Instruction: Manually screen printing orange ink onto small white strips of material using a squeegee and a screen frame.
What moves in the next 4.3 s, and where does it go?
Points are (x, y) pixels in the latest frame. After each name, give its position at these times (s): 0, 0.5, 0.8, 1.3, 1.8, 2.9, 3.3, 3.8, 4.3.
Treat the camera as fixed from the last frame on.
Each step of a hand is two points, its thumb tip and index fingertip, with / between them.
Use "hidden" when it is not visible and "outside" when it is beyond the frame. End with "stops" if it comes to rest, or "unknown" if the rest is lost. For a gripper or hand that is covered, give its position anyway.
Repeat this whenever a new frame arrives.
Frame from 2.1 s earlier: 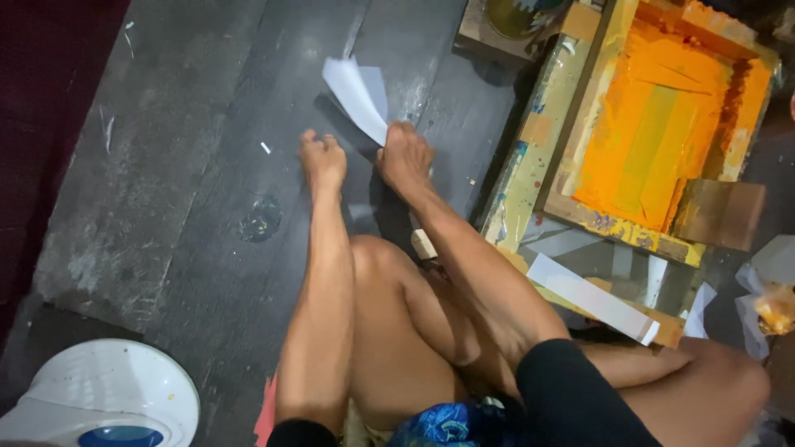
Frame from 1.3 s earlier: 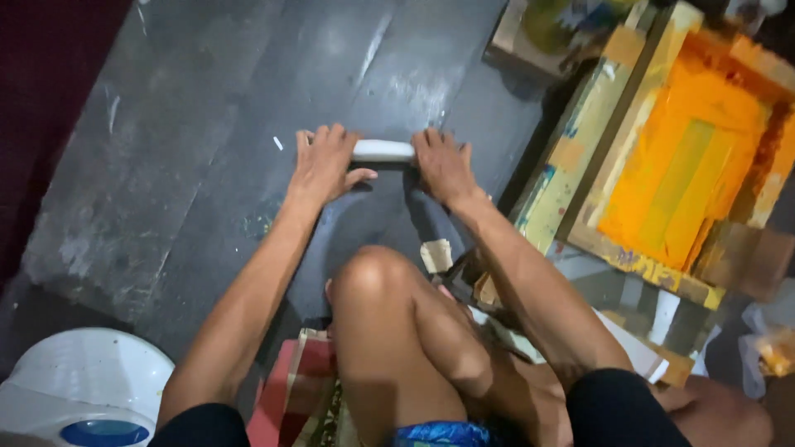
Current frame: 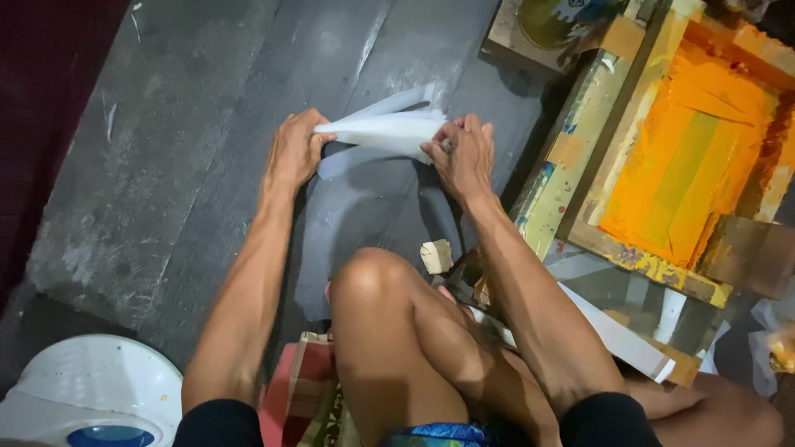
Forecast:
stack of white strips: (383, 132) (380, 138) (373, 146) (390, 154) (376, 150) (394, 140) (408, 144) (386, 160) (386, 160)
wooden squeegee: (752, 256) (752, 256) (752, 256) (752, 256) (752, 256) (752, 256) (752, 256) (752, 256) (740, 173)
left hand: (326, 136)/(329, 133) (331, 148)/(332, 147) (335, 149)/(332, 148) (356, 170)/(354, 153) (341, 166)/(338, 145) (392, 143)/(370, 128) (409, 134)/(380, 106) (623, 199)/(637, 176) (605, 156)/(602, 112)
right hand: (426, 147)/(439, 146) (429, 125)/(414, 96) (426, 146)/(416, 135) (437, 168)/(431, 143) (423, 169)/(423, 149) (410, 156)/(401, 144) (448, 157)/(443, 141) (740, 277)/outside (738, 192)/(750, 179)

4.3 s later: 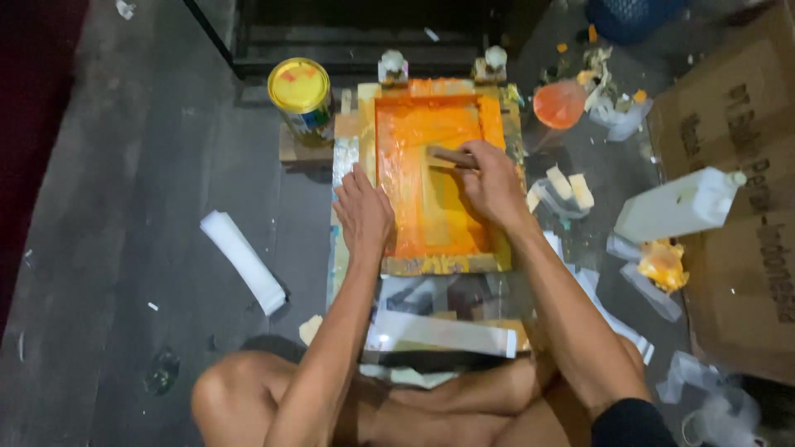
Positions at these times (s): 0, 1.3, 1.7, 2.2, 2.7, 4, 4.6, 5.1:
wooden squeegee: (453, 158) (441, 185) (450, 237) (440, 146) (442, 238) (441, 169) (440, 232) (433, 196)
left hand: (377, 189)/(360, 165) (385, 197)/(365, 187) (385, 191)/(365, 182) (384, 191)/(366, 185) (378, 197)/(354, 183) (411, 176)/(425, 162) (408, 233)/(420, 224) (410, 213)/(402, 172)
right hand: (461, 169)/(458, 159) (448, 195)/(438, 180) (464, 249)/(453, 231) (442, 158)/(441, 145) (452, 253)/(445, 219) (457, 170)/(447, 161) (463, 234)/(455, 222) (450, 209)/(452, 162)

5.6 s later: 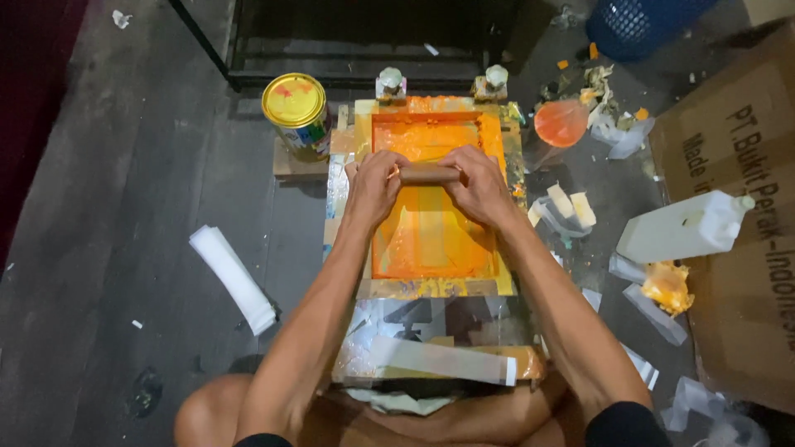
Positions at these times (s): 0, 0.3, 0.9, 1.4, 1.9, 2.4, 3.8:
wooden squeegee: (430, 175) (433, 225) (425, 182) (430, 189) (433, 250) (430, 170) (428, 190)
left hand: (398, 178)/(409, 166) (402, 230)/(410, 222) (402, 197)/(395, 165) (397, 195)/(407, 179) (410, 262)/(408, 230) (398, 178)/(409, 160) (397, 195)/(405, 181)
right hand: (438, 176)/(436, 170) (460, 224)/(444, 220) (442, 199)/(448, 155) (447, 193)/(444, 185) (449, 268)/(452, 231) (448, 176)/(449, 167) (445, 198)/(447, 187)

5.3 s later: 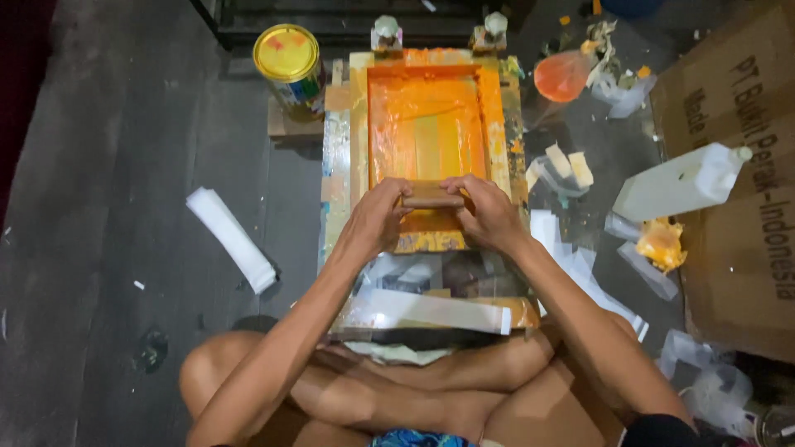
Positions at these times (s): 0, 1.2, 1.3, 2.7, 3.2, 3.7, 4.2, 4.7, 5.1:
wooden squeegee: (432, 199) (431, 201) (432, 217) (429, 221) (429, 133) (428, 223) (428, 151) (431, 209) (435, 218)
left hand: (407, 211)/(412, 188) (399, 215)/(409, 191) (400, 226)/(411, 206) (399, 234)/(409, 206) (410, 139)/(408, 123) (398, 230)/(406, 210) (410, 151)/(407, 134) (404, 220)/(411, 198) (417, 237)/(410, 201)
right hand: (453, 203)/(450, 192) (452, 201)/(450, 197) (452, 217)/(453, 213) (449, 234)/(446, 203) (445, 141)/(447, 122) (460, 222)/(454, 220) (442, 158)/(441, 123) (456, 219)/(449, 206) (444, 236)/(448, 218)

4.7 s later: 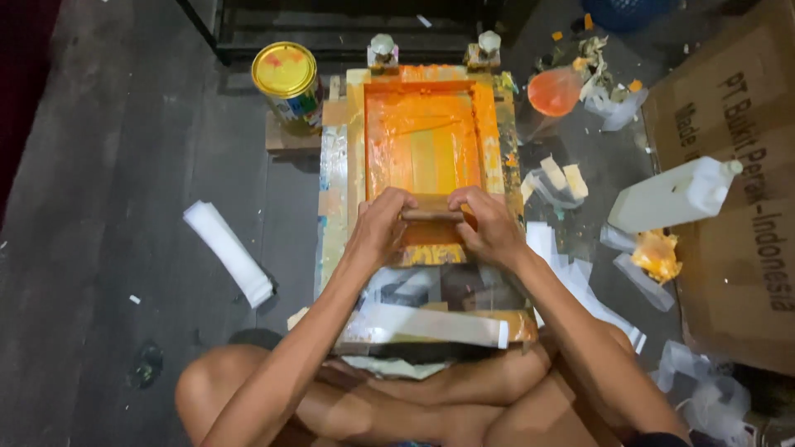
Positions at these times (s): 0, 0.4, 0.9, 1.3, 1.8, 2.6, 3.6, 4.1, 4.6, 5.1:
stack of white strips: (229, 253) (229, 253) (229, 253) (229, 253) (229, 253) (229, 253) (229, 253) (229, 253) (236, 238) (230, 249)
wooden squeegee: (432, 214) (438, 227) (482, 196) stops
wooden screen frame with orange ink: (426, 164) (426, 164) (423, 173) (421, 170) (422, 154) (412, 168) (394, 166) stops
single white strip: hidden hidden hidden (418, 258) (418, 258) (398, 214) (220, 226) (252, 238) hidden hidden
left hand: (407, 225)/(414, 203) (421, 241)/(414, 206) (389, 265)/(356, 211) (385, 246)/(340, 195) (380, 207)/(332, 151) (369, 264)/(326, 208) (212, 235)/(219, 233) (235, 255)/(230, 253) (227, 237)/(220, 232) (451, 258)/(463, 284)
right hand: (458, 223)/(452, 211) (448, 240)/(452, 222) (498, 221)/(518, 222) (439, 288)/(443, 277) (427, 270)/(433, 273) (421, 227)/(421, 219) (234, 245)/(236, 233) (272, 252)/(275, 244) (270, 233)/(267, 225) (494, 254)/(508, 227)

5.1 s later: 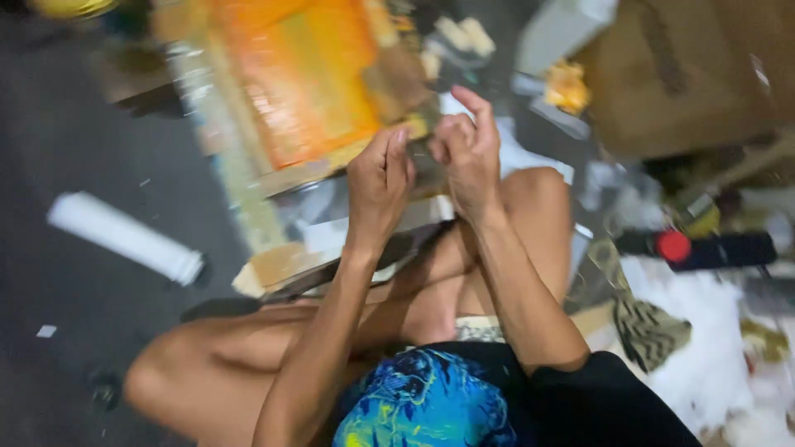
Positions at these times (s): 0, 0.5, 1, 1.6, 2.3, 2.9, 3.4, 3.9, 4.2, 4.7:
wooden screen frame with orange ink: (311, 81) (311, 81) (311, 81) (354, 57) (345, 13) outside outside outside outside outside
single white strip: (373, 227) (373, 227) (373, 227) (400, 189) (391, 156) (367, 124) (363, 107) stops
left hand: (400, 131)/(418, 159) (516, 151)/(498, 101) (350, 116)/(320, 72) (322, 146)/(277, 110) (296, 101)/(243, 64) (250, 51)/(204, 10) (239, 62)/(208, 24) (237, 61)/(207, 28) (249, 69)/(218, 38) (249, 70)/(223, 39)
right hand: (445, 125)/(456, 92) (523, 106)/(489, 75) (415, 189)/(405, 170) (415, 197)/(404, 188) (382, 175)/(399, 138) (378, 182)/(379, 153) (375, 180)/(377, 159) (378, 187)/(378, 164) (371, 189)/(374, 171) (382, 187)/(377, 165)

